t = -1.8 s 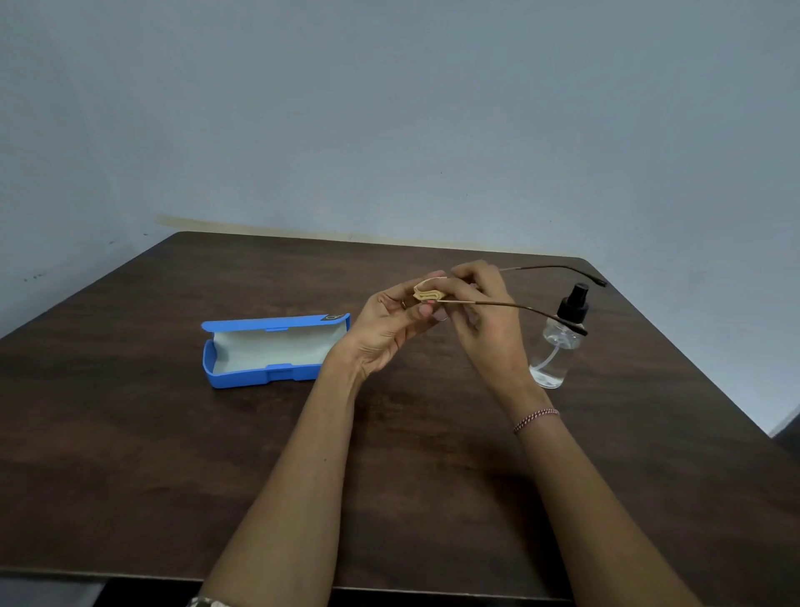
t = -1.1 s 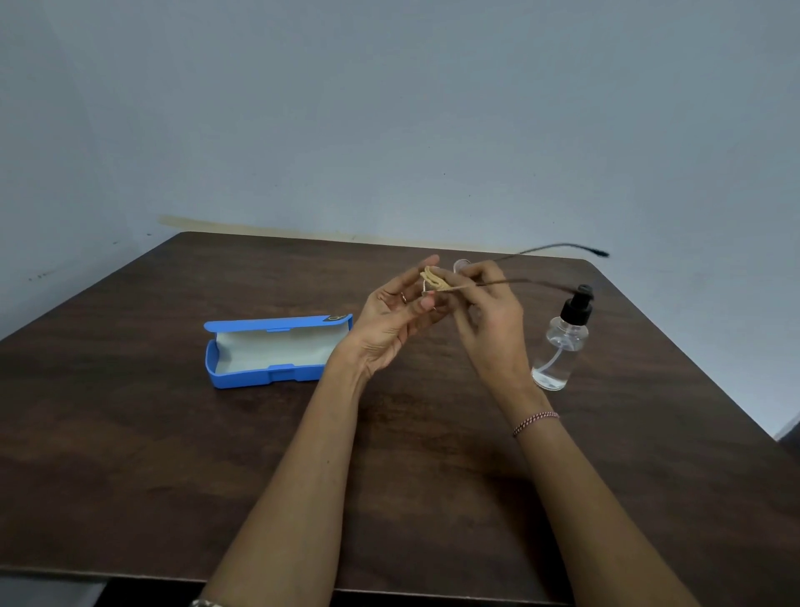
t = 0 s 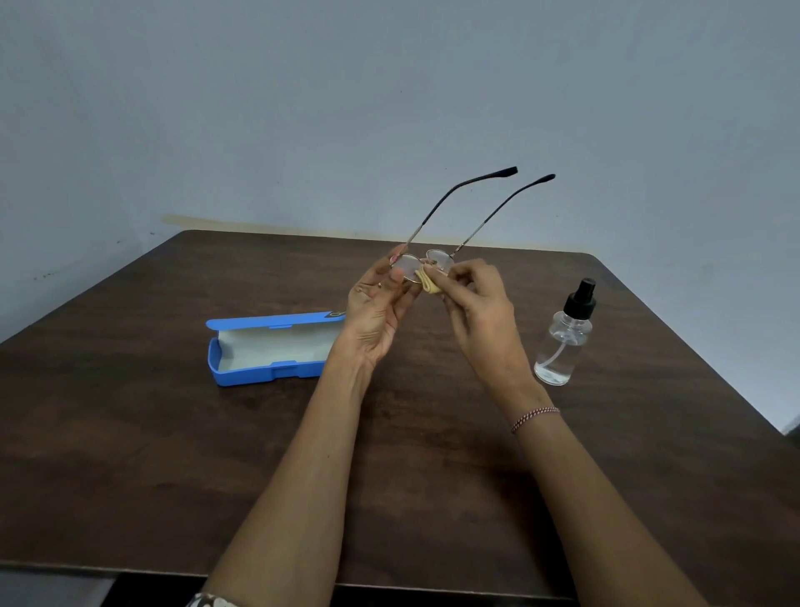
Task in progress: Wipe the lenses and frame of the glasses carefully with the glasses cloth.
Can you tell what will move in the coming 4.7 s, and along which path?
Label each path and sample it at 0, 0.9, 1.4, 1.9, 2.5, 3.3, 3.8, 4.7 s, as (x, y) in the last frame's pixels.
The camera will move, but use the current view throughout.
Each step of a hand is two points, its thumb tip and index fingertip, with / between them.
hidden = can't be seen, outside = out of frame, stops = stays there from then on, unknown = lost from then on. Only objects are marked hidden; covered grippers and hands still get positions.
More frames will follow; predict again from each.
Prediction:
round metal-frame glasses: (422, 260) (453, 272) (452, 268) (452, 277) (456, 276) (458, 276) (447, 265) (458, 280)
yellow glasses cloth: (428, 280) (451, 278) (449, 276) (443, 276) (444, 275) (447, 274) (437, 277) (448, 274)
left hand: (410, 269)/(409, 252) (446, 295)/(446, 265) (445, 291)/(446, 259) (447, 287)/(454, 263) (445, 288)/(449, 260) (444, 292)/(450, 262) (436, 287)/(440, 256) (448, 288)/(455, 261)
right hand: (449, 295)/(431, 262) (460, 282)/(457, 268) (458, 284)/(452, 272) (454, 282)/(444, 260) (453, 283)/(445, 262) (451, 283)/(447, 262) (446, 285)/(438, 268) (468, 285)/(451, 264)

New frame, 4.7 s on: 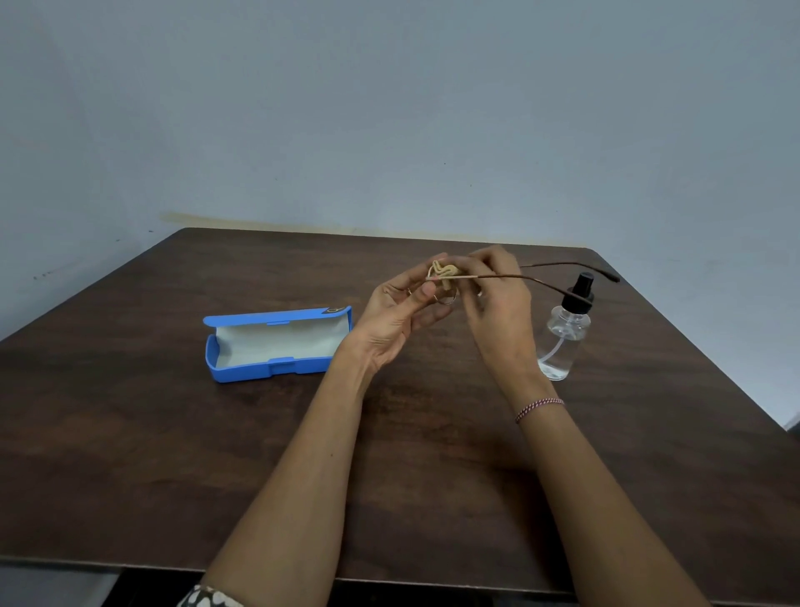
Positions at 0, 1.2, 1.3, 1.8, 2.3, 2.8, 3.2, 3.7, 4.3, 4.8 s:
round metal-frame glasses: (455, 275) (462, 271) (459, 268) (442, 260) (450, 254) (446, 264) (446, 272) (434, 266) (433, 271) (416, 262)
yellow glasses cloth: (445, 269) (479, 267) (474, 268) (462, 271) (471, 267) (474, 274) (475, 265) (458, 262) (475, 258) (454, 282)
left hand: (444, 282)/(452, 256) (434, 274)/(449, 251) (430, 270)/(445, 249) (402, 252)/(417, 248) (446, 270)/(450, 267) (464, 270)/(469, 259) (464, 283)/(464, 256) (459, 277)/(458, 250) (459, 282)/(459, 259) (442, 273)/(443, 250)
right hand: (465, 280)/(448, 258) (496, 272)/(485, 255) (491, 274)/(482, 256) (464, 289)/(463, 255) (475, 275)/(474, 263) (470, 279)/(471, 265) (477, 270)/(477, 255) (462, 266)/(467, 256) (480, 243)/(487, 247) (448, 285)/(447, 270)

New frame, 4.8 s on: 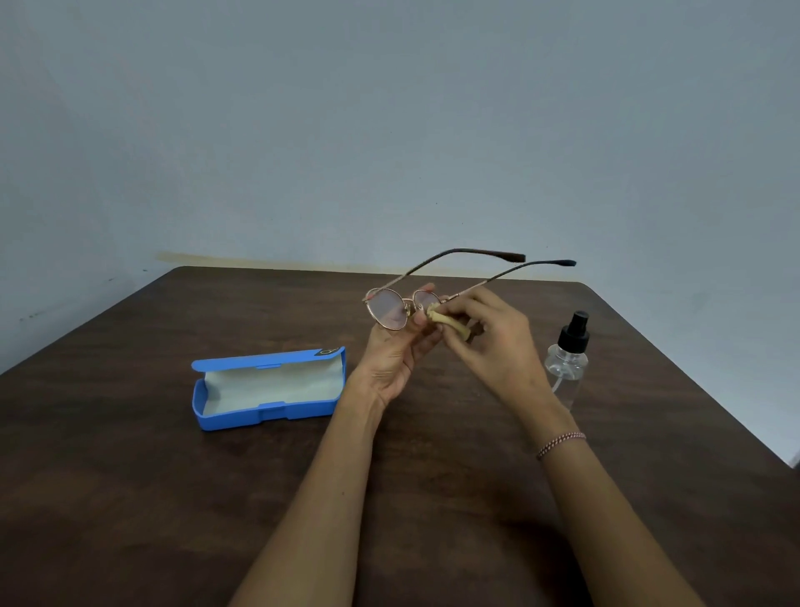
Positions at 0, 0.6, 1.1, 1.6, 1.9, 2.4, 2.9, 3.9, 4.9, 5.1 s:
round metal-frame glasses: (410, 302) (438, 324) (432, 326) (435, 322) (424, 314) (420, 314) (414, 308) (424, 312) stops
yellow glasses cloth: (449, 322) (445, 299) (444, 300) (453, 300) (440, 306) (450, 315) (446, 315) (449, 307) (441, 308) (453, 311)
left hand: (436, 314)/(437, 290) (450, 333)/(454, 308) (447, 333)/(449, 296) (449, 329)/(452, 292) (446, 322)/(447, 290) (449, 322)/(446, 293) (442, 315)/(439, 291) (447, 321)/(448, 301) (442, 321)/(446, 295) (445, 327)/(448, 299)
right hand: (442, 325)/(442, 309) (465, 313)/(445, 291) (451, 315)/(439, 288) (467, 315)/(456, 294) (455, 316)/(439, 295) (454, 320)/(440, 305) (457, 321)/(444, 305) (465, 316)/(451, 296) (449, 316)/(439, 297) (458, 316)/(450, 298)

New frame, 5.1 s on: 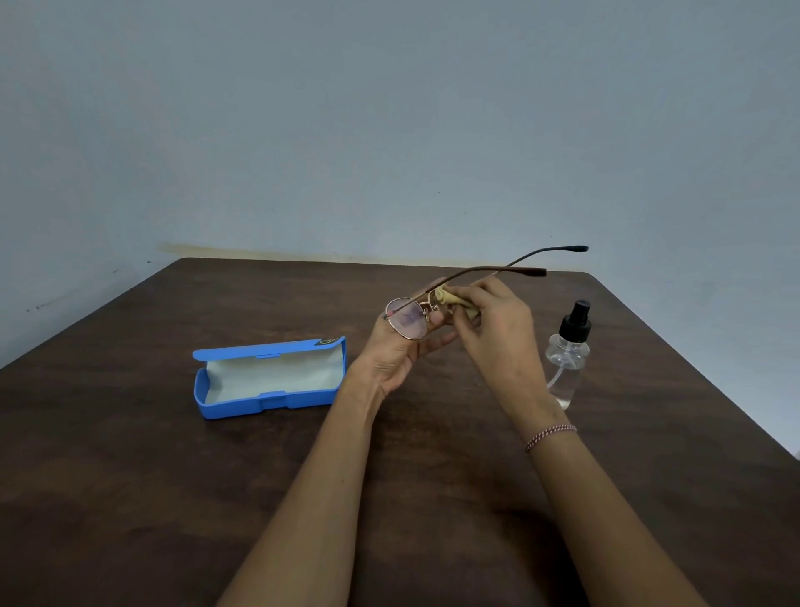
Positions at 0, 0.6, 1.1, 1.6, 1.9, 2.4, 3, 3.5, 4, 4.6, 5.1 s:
round metal-frame glasses: (428, 305) (427, 308) (409, 297) (418, 304) (427, 302) (411, 295) (404, 289) (406, 287) (414, 285) (437, 296) (444, 304)
yellow glasses cloth: (452, 300) (457, 306) (451, 309) (431, 300) (454, 297) (446, 310) (444, 303) (449, 295) (451, 294) (477, 284) (483, 286)
left hand: (444, 317)/(447, 289) (441, 317)/(445, 290) (432, 302)/(431, 282) (437, 315)/(442, 287) (441, 315)/(446, 284) (437, 302)/(432, 279) (429, 295)/(429, 279) (433, 293)/(438, 281) (430, 291)/(441, 288) (443, 288)/(470, 301) (385, 274)/(416, 258)
right hand: (457, 305)/(450, 287) (457, 309)/(451, 299) (449, 311)/(447, 302) (444, 309)/(428, 288) (461, 306)/(454, 286) (442, 316)/(439, 301) (444, 311)/(438, 288) (454, 303)/(449, 280) (452, 303)/(451, 281) (484, 289)/(476, 287) (488, 281)/(483, 296)

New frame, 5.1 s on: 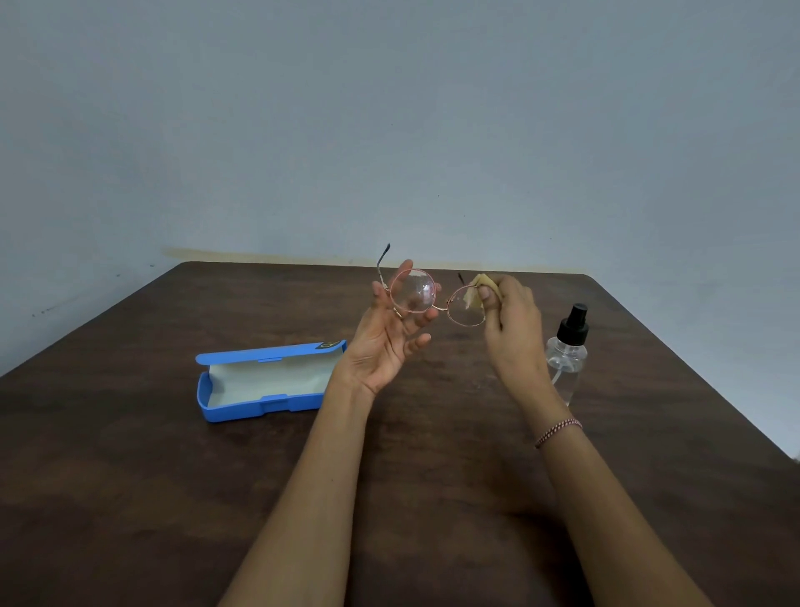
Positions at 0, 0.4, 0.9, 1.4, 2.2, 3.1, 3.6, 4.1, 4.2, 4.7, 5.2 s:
yellow glasses cloth: (481, 289) (481, 294) (484, 291) (489, 290) (463, 274) (418, 303) (427, 300) (424, 312) (436, 307) (427, 311) (418, 307)
left hand: (384, 278)/(415, 262) (405, 297)/(426, 276) (408, 295)/(424, 271) (413, 295)/(433, 269) (422, 301)/(435, 269) (432, 320)/(443, 296) (436, 317)/(443, 284) (419, 306)/(424, 273) (418, 304)/(425, 271) (413, 298)/(425, 272) (409, 296)/(423, 272)
right hand: (486, 284)/(481, 299) (486, 285)/(480, 297) (489, 283)/(483, 288) (495, 282)/(488, 290) (471, 288)/(465, 257) (436, 316)/(414, 294) (446, 312)/(424, 288) (426, 321)/(418, 298) (438, 314)/(431, 294) (432, 319)/(422, 299) (429, 321)/(411, 295)

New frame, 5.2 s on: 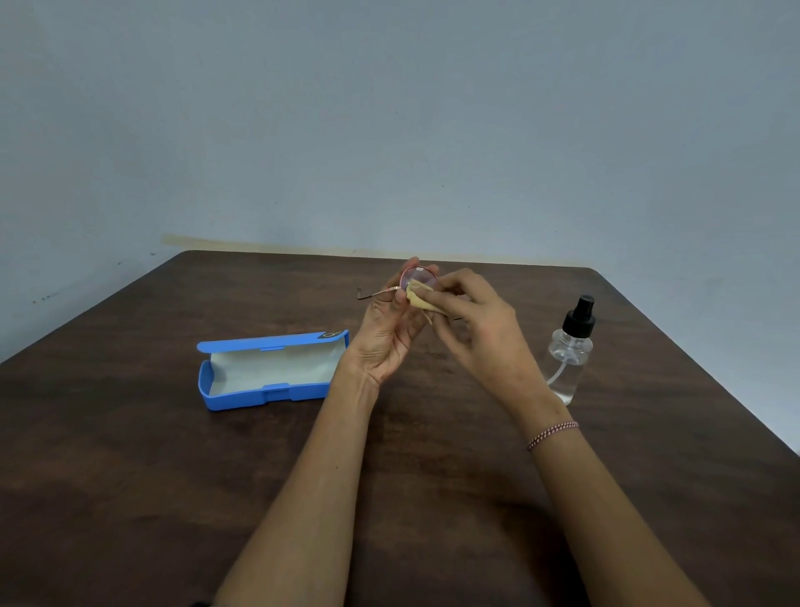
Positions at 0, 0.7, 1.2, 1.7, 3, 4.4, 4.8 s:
yellow glasses cloth: (422, 298) (442, 288) (420, 301) (430, 296) (429, 295) (446, 297) (442, 290)
left hand: (414, 286)/(428, 262) (407, 281)/(423, 256) (414, 281)/(428, 262) (429, 292)/(446, 272) (440, 312)/(446, 268) (415, 280)/(418, 257) (420, 281)/(421, 259)
right hand: (434, 312)/(415, 285) (456, 301)/(444, 277) (434, 312)/(418, 289) (443, 304)/(431, 280) (452, 304)/(428, 284) (442, 302)/(441, 284) (445, 298)/(437, 274)

